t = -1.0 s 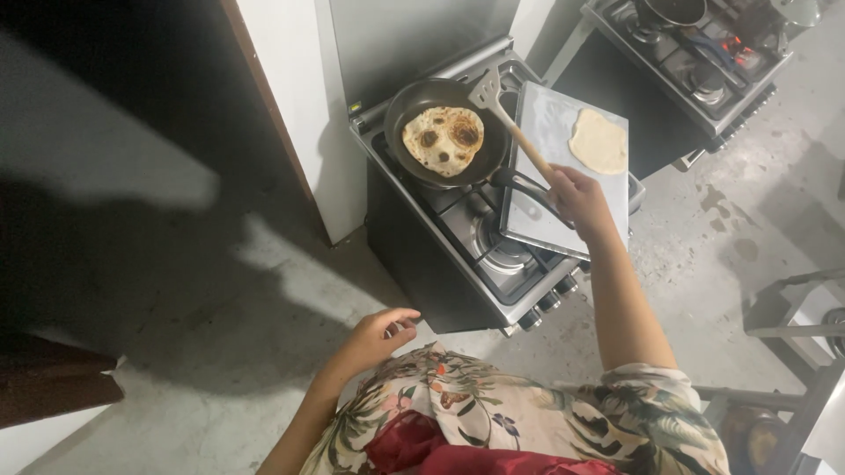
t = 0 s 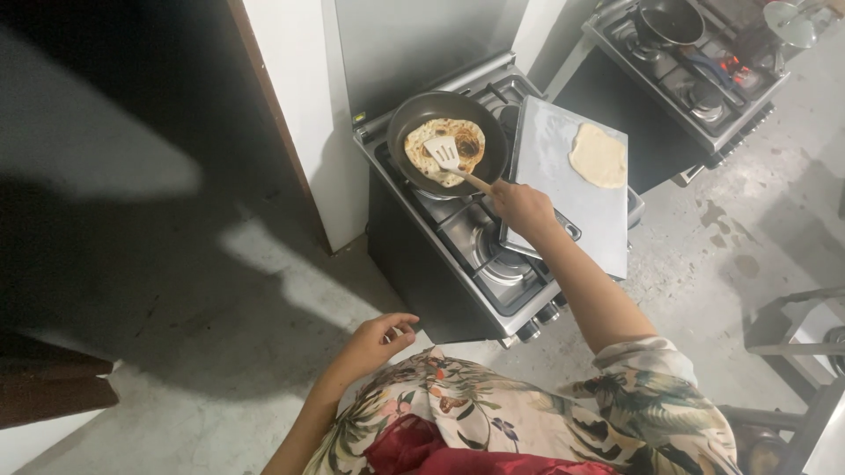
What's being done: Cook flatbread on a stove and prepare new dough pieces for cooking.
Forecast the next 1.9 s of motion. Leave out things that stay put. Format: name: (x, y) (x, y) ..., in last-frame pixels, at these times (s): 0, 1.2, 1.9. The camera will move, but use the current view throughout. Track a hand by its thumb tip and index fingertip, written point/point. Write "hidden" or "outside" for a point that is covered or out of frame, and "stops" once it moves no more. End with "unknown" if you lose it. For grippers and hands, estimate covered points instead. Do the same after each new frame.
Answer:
slotted spatula with wooden handle: (467, 175) (487, 163) (489, 149)
right hand: (496, 198)/(496, 193) (510, 185)/(511, 178) (520, 167)/(521, 159)

